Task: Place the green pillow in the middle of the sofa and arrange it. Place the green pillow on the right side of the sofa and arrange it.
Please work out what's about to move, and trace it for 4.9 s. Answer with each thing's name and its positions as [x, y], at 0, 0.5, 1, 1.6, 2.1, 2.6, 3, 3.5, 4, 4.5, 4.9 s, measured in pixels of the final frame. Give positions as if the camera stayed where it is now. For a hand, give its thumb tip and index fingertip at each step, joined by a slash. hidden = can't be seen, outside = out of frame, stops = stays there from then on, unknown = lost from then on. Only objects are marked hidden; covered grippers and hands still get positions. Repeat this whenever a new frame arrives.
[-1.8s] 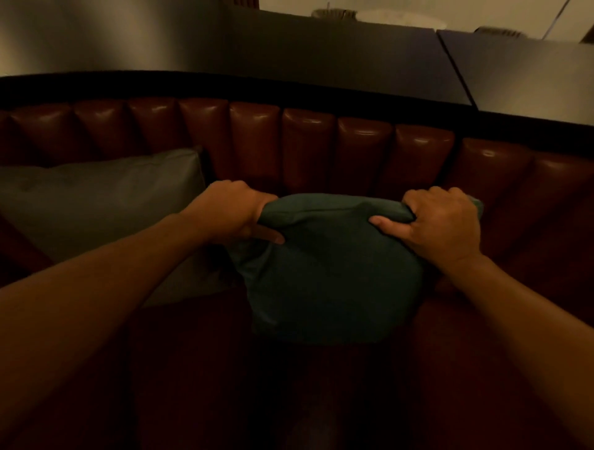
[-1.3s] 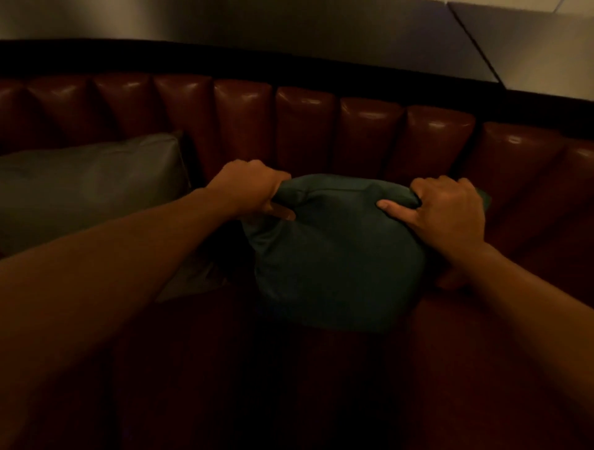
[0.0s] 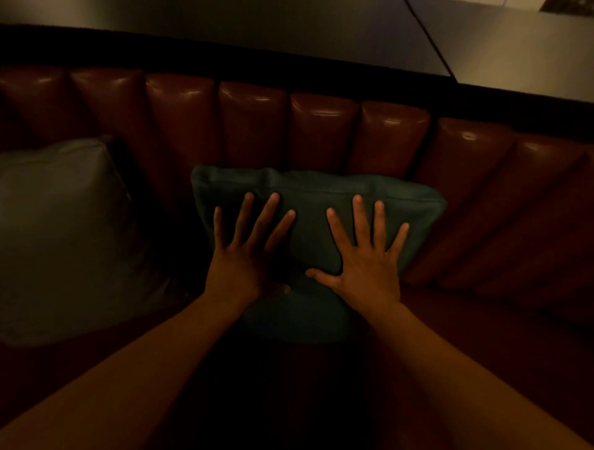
teal green pillow: [311, 246] [309, 243] [304, 244] [293, 251] stops
left hand: [284, 290]/[285, 212] [291, 257]/[287, 198] [283, 274]/[288, 202] [565, 397]/[563, 309] outside outside outside outside outside outside/[381, 404] [468, 433]/[421, 371]
right hand: [309, 271]/[334, 207] [309, 254]/[333, 197] [319, 265]/[345, 201] outside outside outside outside outside outside outside [521, 447]/[548, 412]

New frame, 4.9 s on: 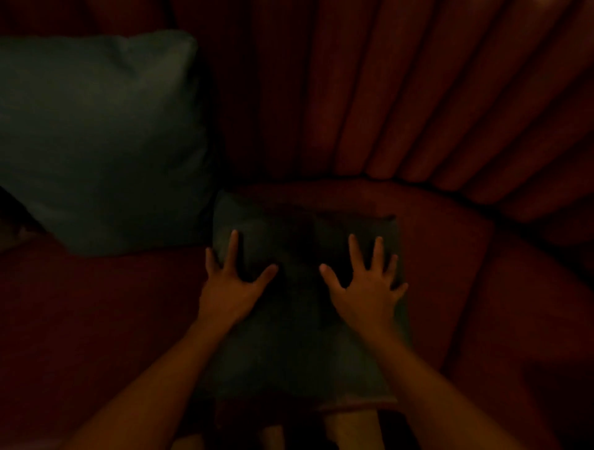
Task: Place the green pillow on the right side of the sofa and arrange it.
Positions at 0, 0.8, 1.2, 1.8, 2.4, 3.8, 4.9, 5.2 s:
teal green pillow: [302, 302] [333, 321] [332, 319] [325, 314] [325, 310] [327, 261] [328, 237] [332, 215]
left hand: [275, 266]/[237, 230] [330, 305]/[305, 264] [323, 299]/[302, 263] [320, 297]/[298, 264] [306, 279]/[293, 260] [300, 234]/[276, 199] [278, 213]/[248, 205] [240, 200]/[220, 204]
right hand: [324, 267]/[353, 237] [338, 292]/[355, 254] [330, 291]/[349, 254] [328, 289]/[343, 256] [329, 281]/[340, 256] [320, 224]/[341, 190] [365, 156]/[387, 179] [435, 121]/[445, 107]

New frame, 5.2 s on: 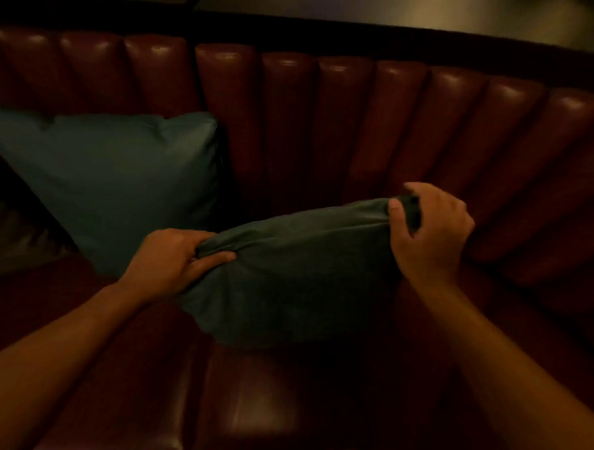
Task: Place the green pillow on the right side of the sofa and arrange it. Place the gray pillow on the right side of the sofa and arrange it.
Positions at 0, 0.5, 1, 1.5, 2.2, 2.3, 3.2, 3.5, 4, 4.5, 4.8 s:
teal green pillow: [302, 274] [278, 229] [304, 178] [307, 186] [334, 181] [339, 181] [431, 175] stops
left hand: [231, 253]/[218, 252] [173, 249]/[171, 269] [248, 222]/[218, 188] [286, 232]/[255, 200] [297, 219]/[279, 158] [316, 218]/[325, 155] [464, 304]/[481, 249] outside outside outside outside
right hand: [400, 200]/[412, 187] [374, 170]/[375, 199] [302, 115]/[314, 120] [315, 205]/[339, 148] [326, 202]/[345, 153] [328, 203]/[350, 152] [535, 315]/[593, 288] outside outside outside outside

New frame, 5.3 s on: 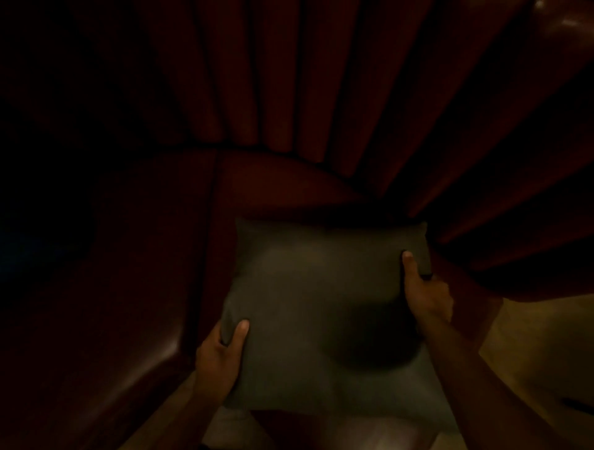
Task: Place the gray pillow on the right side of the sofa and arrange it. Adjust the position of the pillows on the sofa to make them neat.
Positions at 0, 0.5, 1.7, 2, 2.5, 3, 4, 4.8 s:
gray pillow: [329, 317] [238, 190] [132, 162] [20, 91] outside outside outside outside
left hand: [246, 321]/[240, 317] [184, 294]/[186, 288] [22, 112]/[28, 106] outside outside outside outside unknown
right hand: [411, 254]/[429, 276] [297, 62]/[316, 113] [202, 86]/[266, 92] outside [23, 8]/outside outside outside unknown

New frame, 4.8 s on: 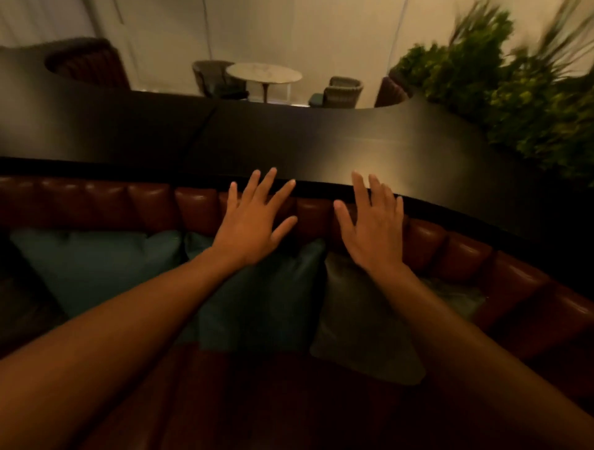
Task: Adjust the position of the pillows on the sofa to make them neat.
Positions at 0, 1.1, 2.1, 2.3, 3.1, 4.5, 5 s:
teal green pillow: [104, 271] [104, 271] [104, 271] [104, 271] [104, 271] [104, 271] [185, 273]
gray pillow: [23, 311] [23, 311] [13, 283] outside outside outside outside
left hand: [293, 218]/[289, 179] outside outside outside outside [8, 317]/outside [82, 303]/[56, 270]
right hand: [342, 201]/[360, 173] outside outside outside outside [81, 312]/[124, 301] [136, 302]/[184, 285]

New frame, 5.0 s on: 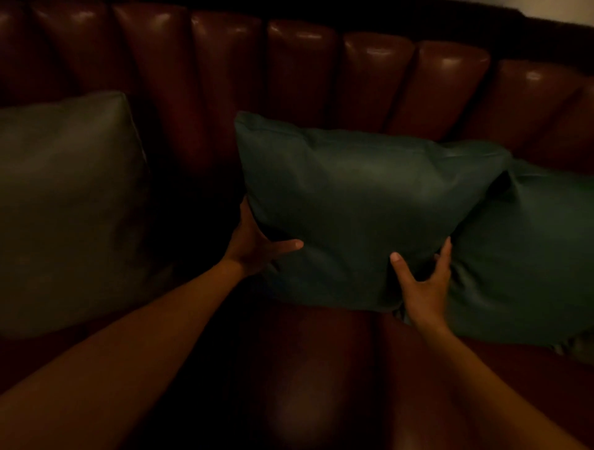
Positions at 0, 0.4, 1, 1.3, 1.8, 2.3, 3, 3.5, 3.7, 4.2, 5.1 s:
teal green pillow: [357, 215] [320, 206] [290, 203] [295, 199] [285, 200] [275, 205] stops
teal green pillow: [529, 258] [529, 258] [529, 258] [529, 258] [529, 258] [529, 258] [529, 258] [526, 250] [523, 247] [484, 237] [509, 245]
left hand: [298, 244]/[250, 192] [256, 240]/[206, 191] [229, 240]/[175, 175] [253, 251]/[243, 182] [260, 248]/[251, 181] [284, 252]/[281, 182] [462, 327]/[411, 265] [527, 291]/[452, 228] [511, 285]/[450, 231] [469, 278]/[424, 229] [491, 274]/[431, 222]
right hand: [394, 254]/[444, 235] [342, 239]/[388, 220] [283, 255]/[319, 204] [281, 250]/[307, 187] [288, 252]/[312, 189] [329, 257]/[346, 200] outside outside [586, 300]/outside [541, 294]/outside [573, 296]/outside

